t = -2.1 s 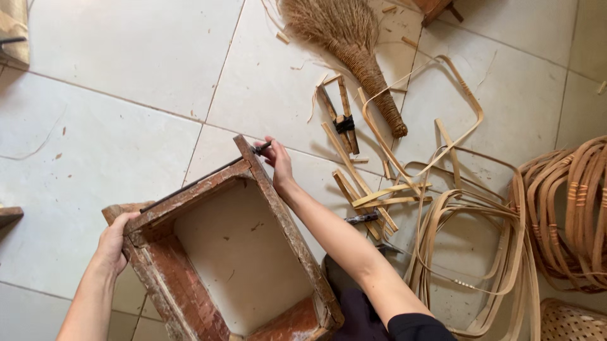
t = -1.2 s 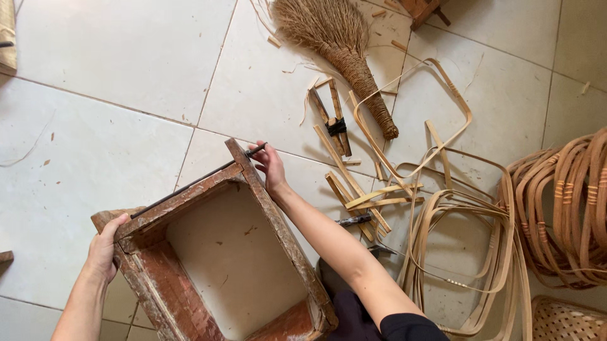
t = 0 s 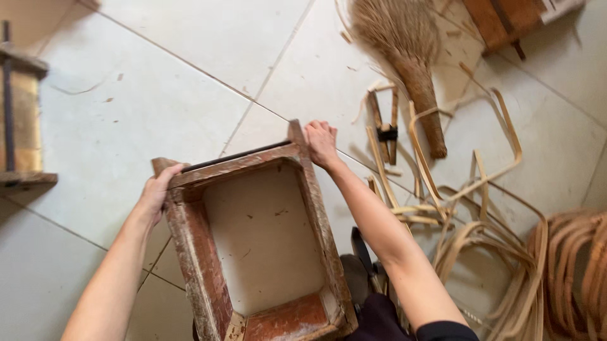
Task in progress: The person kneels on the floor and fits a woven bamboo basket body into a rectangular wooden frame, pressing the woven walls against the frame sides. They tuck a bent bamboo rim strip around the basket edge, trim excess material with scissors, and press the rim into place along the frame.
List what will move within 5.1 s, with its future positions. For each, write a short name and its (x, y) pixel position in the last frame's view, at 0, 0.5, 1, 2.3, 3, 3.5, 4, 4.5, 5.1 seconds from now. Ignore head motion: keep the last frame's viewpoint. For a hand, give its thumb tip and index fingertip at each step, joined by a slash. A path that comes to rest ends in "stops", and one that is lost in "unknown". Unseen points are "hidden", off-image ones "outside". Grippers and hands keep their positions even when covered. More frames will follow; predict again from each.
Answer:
rectangular wooden frame with bolts: (258, 244) (261, 243) (258, 225) (229, 182) (222, 181) (221, 178) (216, 182) stops
left hand: (179, 164)/(186, 170) (169, 185)/(158, 182) (206, 261)/(200, 244) (199, 294)/(191, 280) (200, 296)/(188, 290) (199, 296)/(185, 294) (196, 297)/(180, 290) stops
right hand: (300, 131)/(302, 129) (310, 140)/(315, 118) (325, 256)/(330, 221) (355, 240)/(338, 236) (358, 248)/(339, 240) (352, 247)/(333, 239) (352, 250)/(329, 244) (349, 248)/(329, 244) (348, 250)/(334, 242)

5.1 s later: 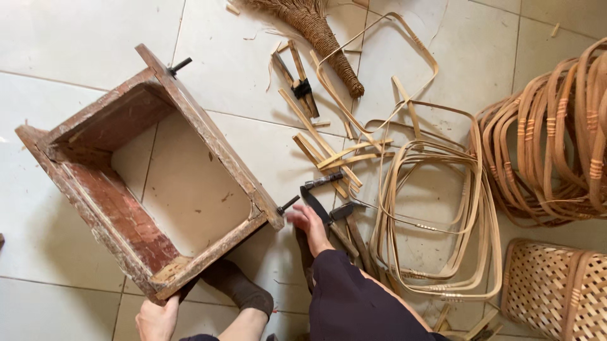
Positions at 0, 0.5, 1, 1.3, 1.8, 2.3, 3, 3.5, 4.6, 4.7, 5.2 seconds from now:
rectangular wooden frame with bolts: (155, 180) (155, 180) (155, 180) (156, 177) (156, 175) (157, 172) (159, 178) (161, 182) (161, 185) (159, 185) (178, 168)
dark metal socket wrench: (323, 180) (323, 180) (323, 180) (323, 180) (323, 180) (323, 180) (307, 180) (291, 196) (294, 195) (296, 197) (298, 186)
left hand: (178, 293)/(163, 295) (177, 295)/(164, 297) (178, 293)/(163, 302) (181, 289)/(169, 298) (183, 276)/(184, 276) (184, 278)/(187, 275) (186, 290)/(190, 286) (187, 294)/(192, 289) (187, 306)/(191, 303) (188, 307)/(192, 304) (195, 283)/(203, 286)
right hand: (305, 202)/(294, 200) (303, 204)/(292, 200) (295, 211)/(294, 202) (277, 202)/(280, 202) (270, 193)/(278, 193) (269, 182)/(273, 186) (311, 180)/(298, 179) (298, 198)/(282, 196) (289, 203)/(280, 195) (289, 208)/(288, 201) (289, 194)/(284, 189)

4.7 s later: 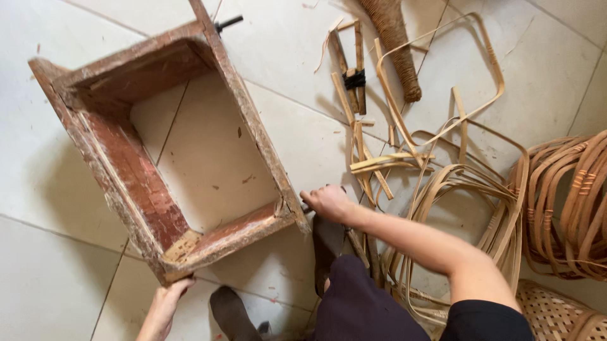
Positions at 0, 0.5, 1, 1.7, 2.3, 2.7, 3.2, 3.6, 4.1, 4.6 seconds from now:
rectangular wooden frame with bolts: (178, 152) (201, 137) (231, 161) (229, 165) (212, 189) (214, 189) (225, 184) (230, 179) (229, 179) (218, 175)
dark metal socket wrench: (323, 200) (331, 187) hidden hidden (306, 101) (267, 57) (275, 43) (284, 42) (285, 45) (296, 48)
left hand: (189, 282)/(192, 278) (200, 259)/(205, 262) (220, 281)/(221, 280) (213, 285)/(214, 281) (71, 133)/(85, 132) (62, 98)/(100, 107) (59, 83)/(103, 89) (101, 80)/(110, 91) (116, 92)/(124, 100) (87, 67)/(110, 86)
right hand: (310, 206)/(310, 198) (314, 192)/(310, 186) (326, 214)/(321, 208) (324, 225)/(327, 219) (298, 100)/(294, 96) (251, 61)/(232, 50) (232, 48)/(225, 33) (234, 47)/(232, 39) (230, 46)/(232, 35) (248, 55)/(244, 43)

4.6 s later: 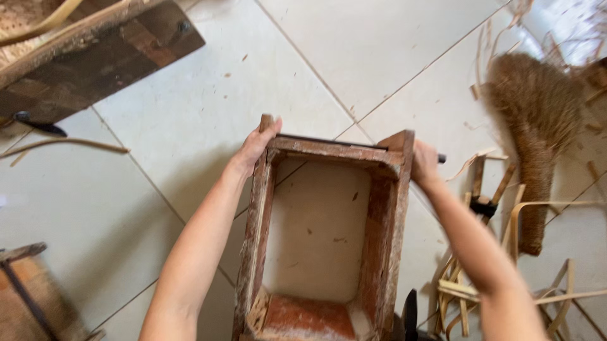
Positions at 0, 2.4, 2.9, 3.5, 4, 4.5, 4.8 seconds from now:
rectangular wooden frame with bolts: (322, 242) (319, 255) (319, 255) (309, 236) (319, 237) stops
dark metal socket wrench: (431, 158) (430, 171) (415, 249) stops
hammer with wooden handle: outside outside outside outside outside (345, 190) (291, 152)
right hand: (394, 150)/(394, 138) (417, 173)/(424, 160) outside/(454, 329) outside (444, 337)/(454, 331) (341, 186)/(349, 179) (298, 155)/(306, 149)

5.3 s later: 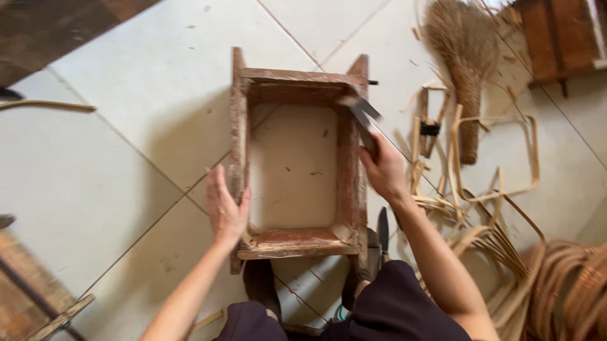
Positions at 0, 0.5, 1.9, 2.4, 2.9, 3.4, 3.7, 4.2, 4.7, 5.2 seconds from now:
rectangular wooden frame with bolts: (300, 166) (295, 171) (275, 160) (277, 167) (279, 175) (281, 182) (298, 195) (308, 181) (300, 190) (300, 190)
hammer with wooden handle: (367, 135) (406, 234) (405, 260) stops
bent bamboo rim hoop: hidden hidden outside outside outside (492, 190) (540, 178) (334, 173) (314, 162) (309, 163)
bent bamboo rim hoop: hidden hidden outside outside outside (465, 187) (474, 186) (470, 173) stops
left hand: (248, 186)/(219, 163) (286, 87)/(276, 74) (251, 224)/(260, 202) unknown
right hand: (360, 150)/(366, 137) (392, 250)/(405, 235) (440, 262)/(443, 254) outside outside (440, 228)/(445, 222) (444, 228)/(447, 216) (344, 240)/(324, 230) (323, 230)/(303, 221) (314, 228)/(298, 218)

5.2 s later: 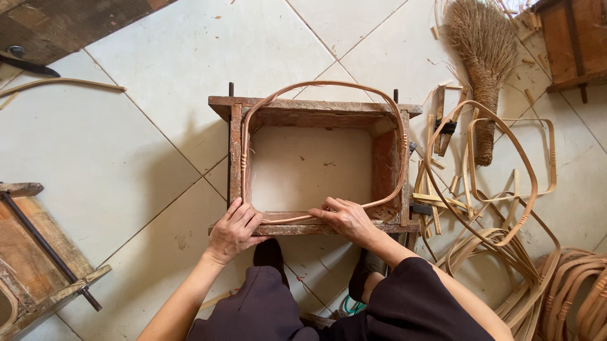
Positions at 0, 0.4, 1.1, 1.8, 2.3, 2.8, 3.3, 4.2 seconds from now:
bent bamboo rim hoop: (324, 152) (317, 163) (314, 167) (319, 171) (312, 181) (315, 183) (313, 183) (307, 187)
left hand: (267, 238)/(257, 213) (264, 242)/(256, 221) (264, 241)/(254, 222) (272, 237)/(262, 219) (273, 251)/(263, 235) (272, 255)/(261, 238) (241, 157)/(225, 155) (309, 141)/(308, 137)
right hand: (324, 219)/(310, 209) (362, 205)/(367, 186) (392, 207)/(403, 182) (394, 227)/(395, 221) (386, 240)/(396, 231) (311, 109)/(295, 95) (319, 140)/(305, 125) (369, 141)/(363, 118)

